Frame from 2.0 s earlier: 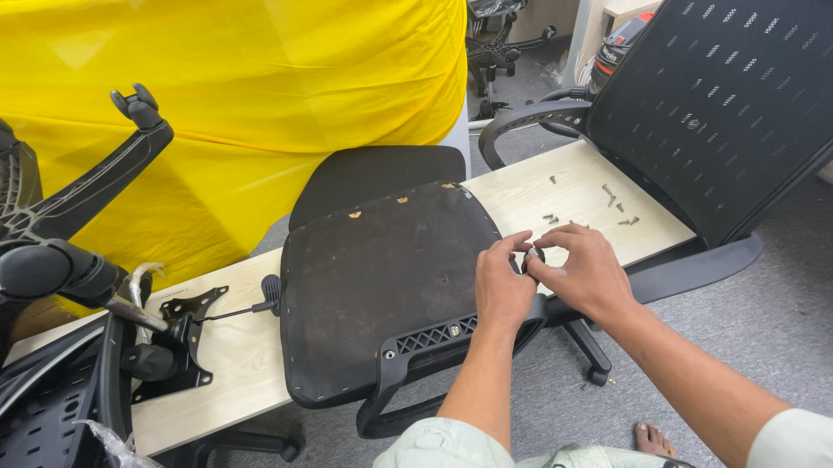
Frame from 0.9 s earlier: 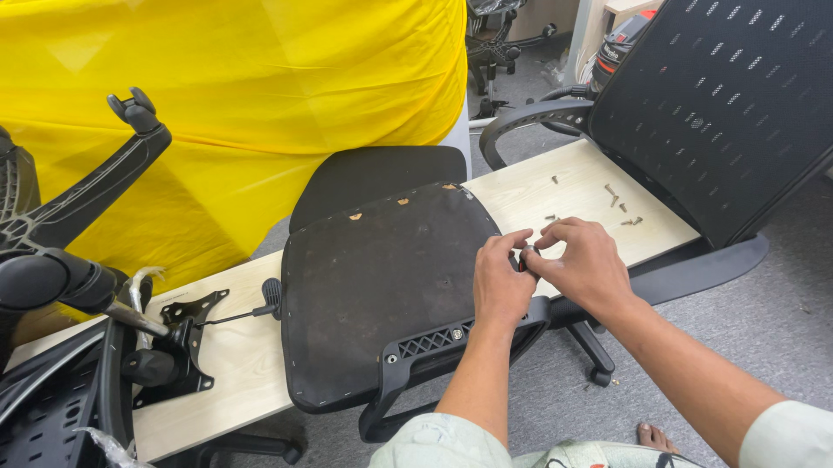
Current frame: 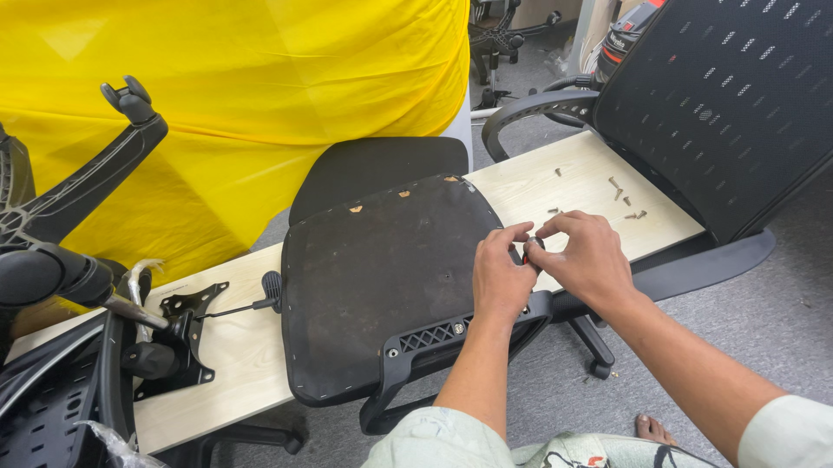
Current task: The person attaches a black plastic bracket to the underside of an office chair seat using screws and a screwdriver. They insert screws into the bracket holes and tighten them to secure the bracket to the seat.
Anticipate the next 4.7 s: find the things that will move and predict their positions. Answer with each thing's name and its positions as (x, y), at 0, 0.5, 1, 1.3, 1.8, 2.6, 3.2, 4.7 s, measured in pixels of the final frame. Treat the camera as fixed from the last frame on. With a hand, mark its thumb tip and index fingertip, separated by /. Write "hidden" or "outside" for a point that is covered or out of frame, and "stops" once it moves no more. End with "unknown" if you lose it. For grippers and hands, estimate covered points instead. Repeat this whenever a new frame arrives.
left hand: (536, 254)/(532, 227) (535, 256)/(533, 228) (537, 254)/(534, 227) (535, 250)/(532, 224) (536, 252)/(534, 226) (532, 259)/(512, 216) (534, 257)/(523, 223) (531, 264)/(531, 237)
right hand: (531, 249)/(542, 239) (532, 252)/(543, 240) (529, 249)/(548, 241) (527, 248)/(547, 241) (531, 246)/(548, 238) (547, 262)/(522, 235) (538, 257)/(526, 232) (538, 259)/(539, 242)

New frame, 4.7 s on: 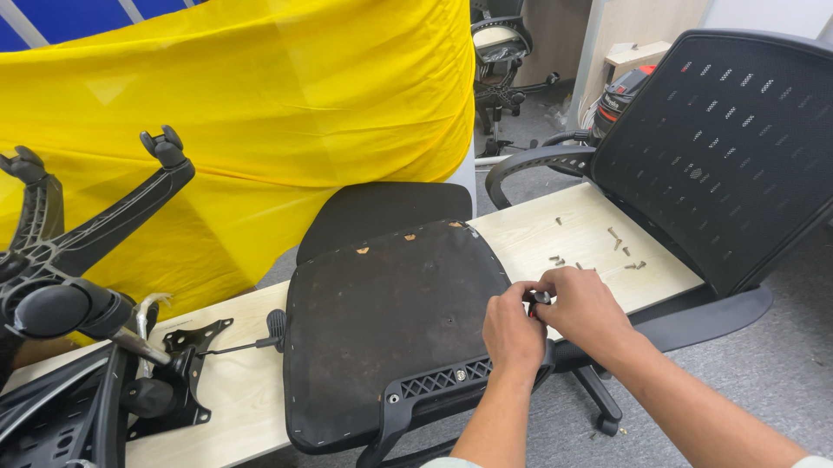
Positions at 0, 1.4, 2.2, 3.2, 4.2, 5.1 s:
red and black screwdriver: (536, 300) (532, 296) (542, 300) (533, 304) (535, 305) (527, 325)
left hand: (535, 315)/(534, 287) (552, 311)/(532, 279) (555, 317)/(537, 276) (551, 318)/(537, 284) (552, 322)/(536, 296) (504, 395)/(485, 376)
right hand: (541, 310)/(542, 292) (530, 292)/(554, 300) (538, 306)/(552, 295) (536, 305)/(554, 307) (532, 307)/(544, 285) (531, 318)/(537, 314)

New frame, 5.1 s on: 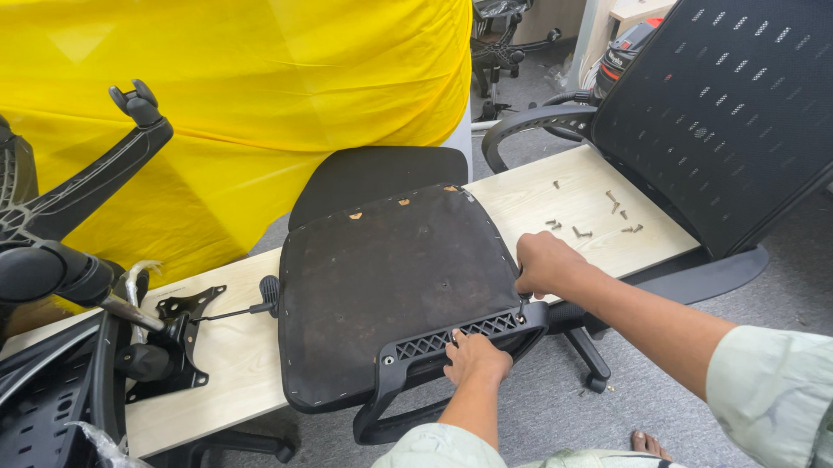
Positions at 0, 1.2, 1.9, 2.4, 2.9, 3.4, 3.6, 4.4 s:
red and black screwdriver: (523, 294) (532, 294) (611, 270) (632, 262) (644, 257) (649, 257) (646, 260) (576, 260)
small metal screw: (627, 230) (627, 230) (627, 230) (627, 230) (627, 230) (627, 230) (628, 236) (551, 253)
left hand: (500, 363)/(481, 346) (492, 365)/(474, 349) (500, 348)/(481, 345) (524, 317)/(499, 329) (480, 271)/(476, 321) (478, 264)/(479, 318) (480, 267)/(480, 319) (467, 292)/(471, 318)
right hand: (527, 287)/(533, 283) (533, 287)/(547, 283) (615, 259)/(616, 273) (630, 258)/(634, 267) (646, 250)/(640, 262) (648, 253)/(642, 263) (643, 256)/(640, 266) (577, 255)/(572, 264)

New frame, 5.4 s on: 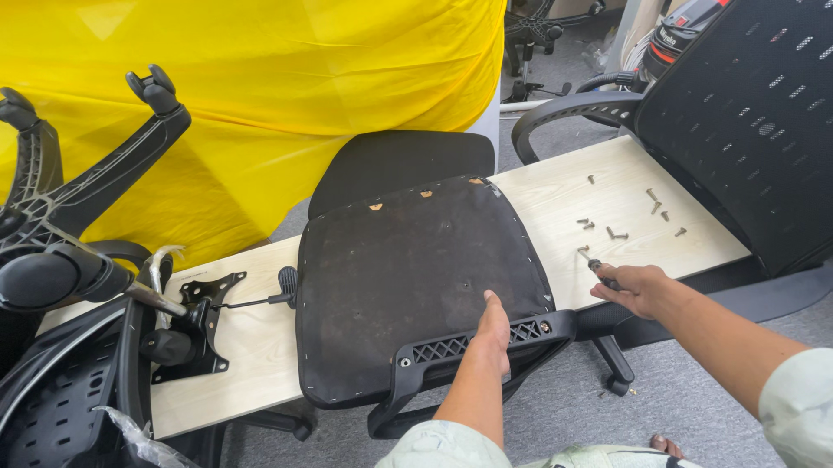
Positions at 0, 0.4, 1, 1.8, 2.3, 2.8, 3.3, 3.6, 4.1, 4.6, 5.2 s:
red and black screwdriver: (600, 270) (599, 274) (593, 263) (585, 252) (597, 253) (579, 259) (513, 295) (494, 325) (472, 364) (466, 365) (489, 350)
small metal screw: (583, 248) (573, 254) (572, 238) (564, 236) (569, 234) (552, 233) (466, 263) (437, 297) (406, 350) stops
left hand: (486, 292)/(491, 316) (485, 292)/(487, 313) (487, 294)/(490, 314) (486, 290)/(491, 312) (488, 291)/(492, 313) (487, 292)/(490, 314) (455, 311)/(464, 324) (401, 359)/(405, 354) (399, 372)/(391, 361) (398, 349)/(397, 349) (412, 352)/(409, 352)
right hand: (601, 271)/(598, 280) (604, 272)/(597, 286) (599, 259)/(592, 276) (589, 250)/(587, 260) (601, 252)/(596, 259) (589, 261)/(581, 271) (536, 306)/(527, 306) (522, 337)/(511, 336) (499, 376)/(490, 369) (489, 382)/(486, 365) (513, 352)/(511, 352)

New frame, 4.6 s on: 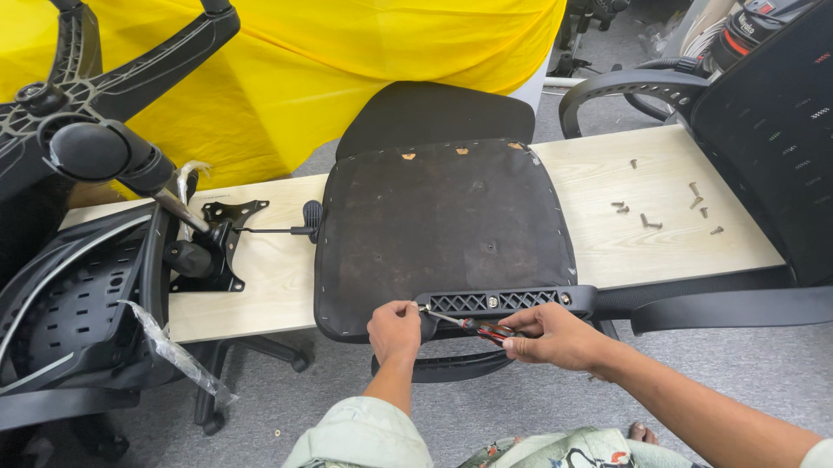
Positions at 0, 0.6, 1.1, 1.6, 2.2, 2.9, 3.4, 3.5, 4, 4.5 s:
red and black screwdriver: (482, 328) (506, 317) (504, 293) (501, 297) (466, 266) (450, 272) (462, 264) (457, 266) (448, 271) (440, 273)
small metal screw: (423, 308) (417, 305) (413, 303) (421, 303) (427, 302) (433, 300) (440, 290) (438, 293) (432, 302) (432, 303)
left hand: (413, 304)/(411, 305) (426, 309)/(421, 309) (408, 303)/(410, 300) (416, 299)/(419, 299) (429, 297)/(428, 297) (432, 303)/(432, 300) (397, 324)/(426, 280) stops
right hand: (503, 346)/(500, 331) (531, 321)/(525, 323) (530, 307)/(526, 306) (524, 313)/(519, 312) (454, 288)/(458, 299) (439, 302)/(440, 302) (447, 292)/(446, 292) (444, 294)/(444, 294) (437, 305)/(440, 302) (438, 304)/(438, 303)

